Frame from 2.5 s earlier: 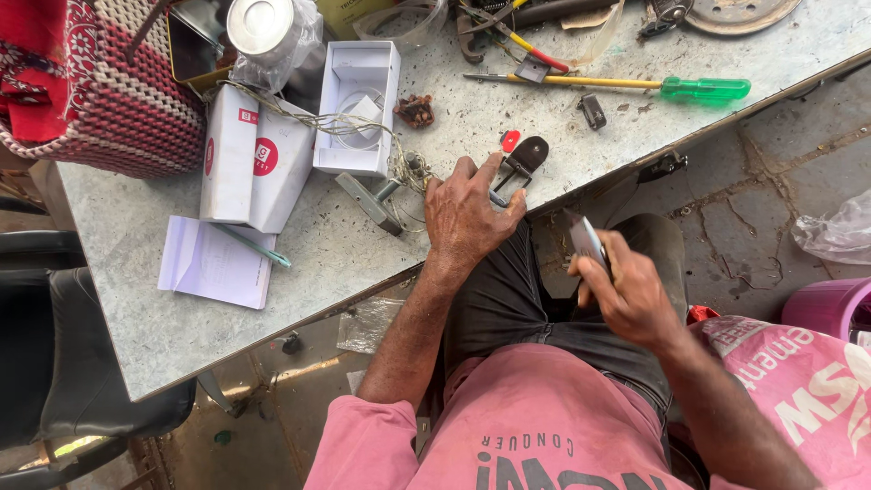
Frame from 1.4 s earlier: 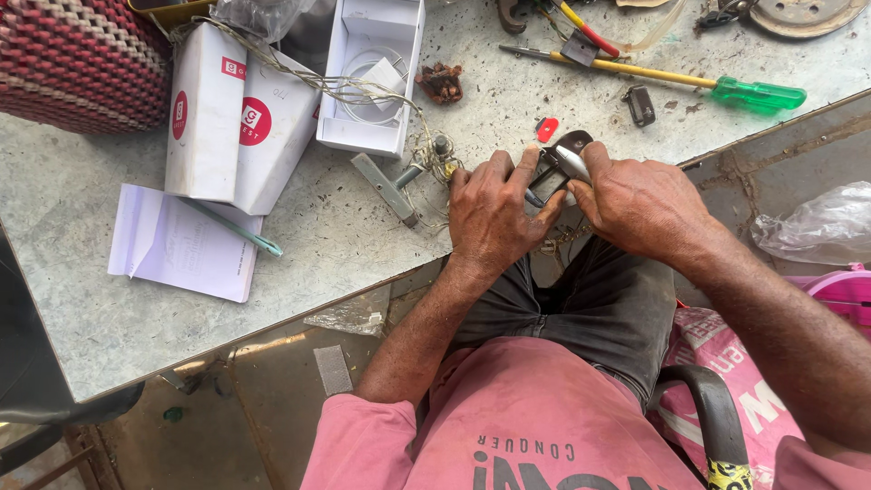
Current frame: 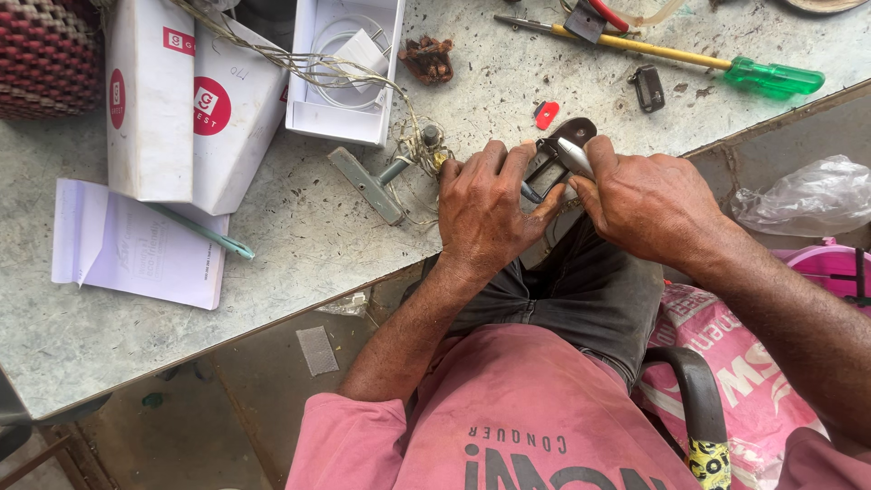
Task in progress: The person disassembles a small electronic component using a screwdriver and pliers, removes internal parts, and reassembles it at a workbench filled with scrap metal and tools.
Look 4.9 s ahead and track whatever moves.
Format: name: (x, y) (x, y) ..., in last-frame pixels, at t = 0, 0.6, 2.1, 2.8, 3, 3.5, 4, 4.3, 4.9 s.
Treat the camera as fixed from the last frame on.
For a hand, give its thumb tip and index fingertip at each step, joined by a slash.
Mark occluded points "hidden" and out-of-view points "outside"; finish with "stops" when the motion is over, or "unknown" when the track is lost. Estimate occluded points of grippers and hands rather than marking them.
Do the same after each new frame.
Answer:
silver metal hand tool: (576, 157) (572, 159) (571, 164) (571, 169) (569, 169) (575, 173) (597, 177) (578, 161) (568, 161)
right hand: (575, 187)/(607, 164) (574, 189)/(607, 166) (575, 191)/(605, 174) (576, 196)/(606, 176) (575, 197)/(605, 178) (583, 201)/(616, 189) (589, 197)/(611, 162) (566, 183)/(601, 160) (561, 180)/(591, 158)

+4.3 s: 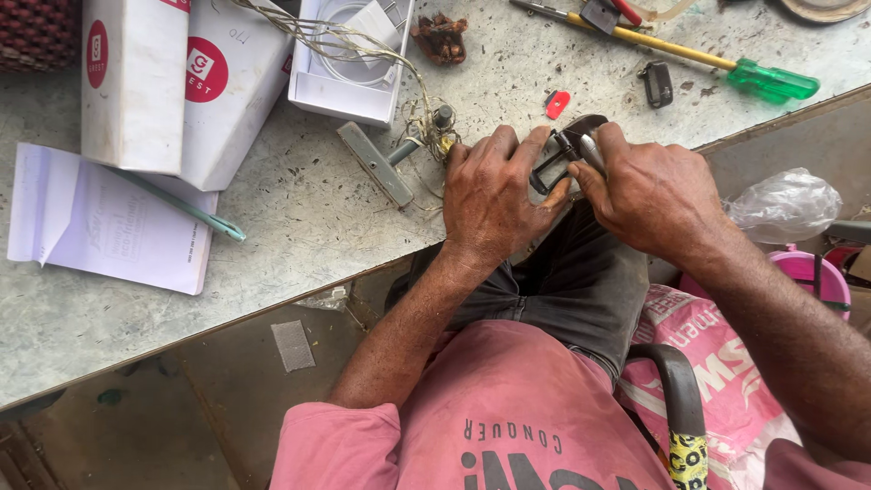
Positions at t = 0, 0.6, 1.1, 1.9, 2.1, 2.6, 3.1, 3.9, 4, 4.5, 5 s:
silver metal hand tool: (591, 151) (580, 151) (580, 148) (573, 145) stops
right hand: (578, 173)/(613, 151) (573, 170)/(602, 149) (572, 170)/(605, 151) (572, 169)/(603, 151) (572, 171)/(598, 146) stops

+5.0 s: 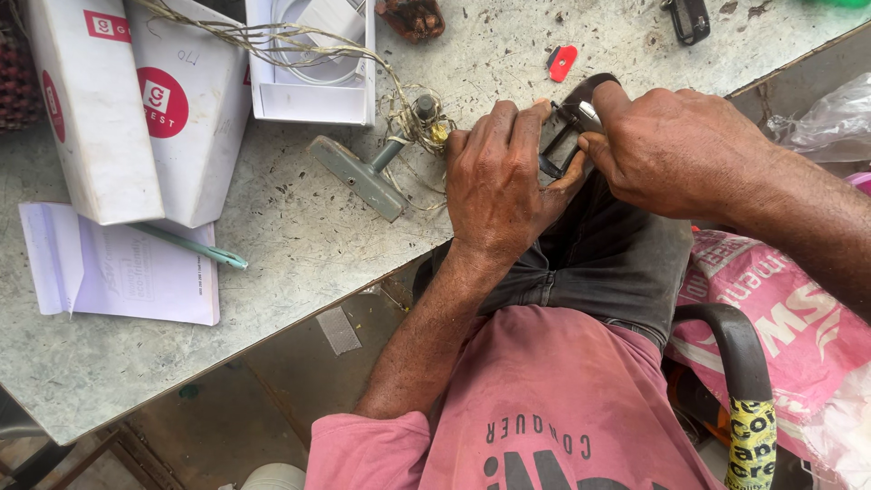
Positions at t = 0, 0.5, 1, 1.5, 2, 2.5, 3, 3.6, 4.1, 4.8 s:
black plastic component with rectangular frame: (572, 120) (569, 118) (568, 119) (565, 121) (563, 124) (566, 131) (561, 134) (552, 116) (559, 125) (563, 128)
silver metal hand tool: (588, 114) (600, 128) (606, 134) (605, 135) (602, 136) (609, 148) (616, 161) (648, 210) (619, 169) (617, 159)
left hand: (590, 156)/(540, 109) (593, 163)/(544, 111) (593, 166)/(544, 111) (591, 165)/(541, 112) (588, 164)/(540, 110) (591, 173)/(545, 119) (591, 182)/(557, 126) (590, 180)/(566, 129) (594, 182)/(575, 129) (592, 181)/(565, 124)
right hand: (587, 146)/(618, 109) (600, 157)/(637, 123) (603, 166)/(640, 140) (599, 167)/(634, 135) (602, 170)/(634, 145) (603, 182)/(637, 153) (607, 189)/(643, 166) (630, 227)/(665, 221) (600, 187)/(642, 178) (606, 181)/(644, 167)

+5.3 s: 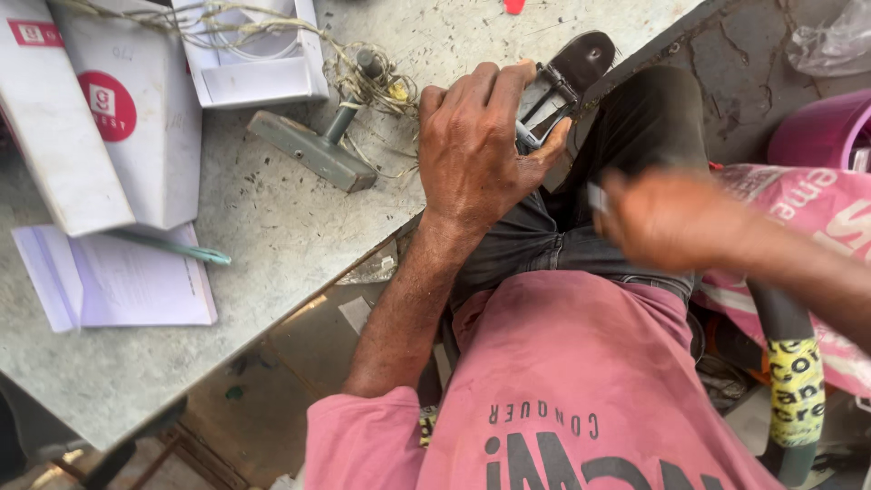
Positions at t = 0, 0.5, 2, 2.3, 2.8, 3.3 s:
black plastic component with rectangular frame: (562, 87) (562, 81) hidden hidden hidden (624, 79)
silver metal hand tool: (597, 199) (606, 105) (718, 215) (722, 214) (702, 159) (664, 126)
left hand: (567, 121)/(530, 68) (570, 124)/(536, 67) (562, 115)/(535, 84) (558, 104)/(532, 81) (624, 69)/outside outside
right hand: (591, 203)/(625, 188) (588, 132)/(626, 120) (679, 191)/(687, 206) (698, 188)/(698, 197) (676, 154)/(685, 150) (646, 110)/(644, 108)

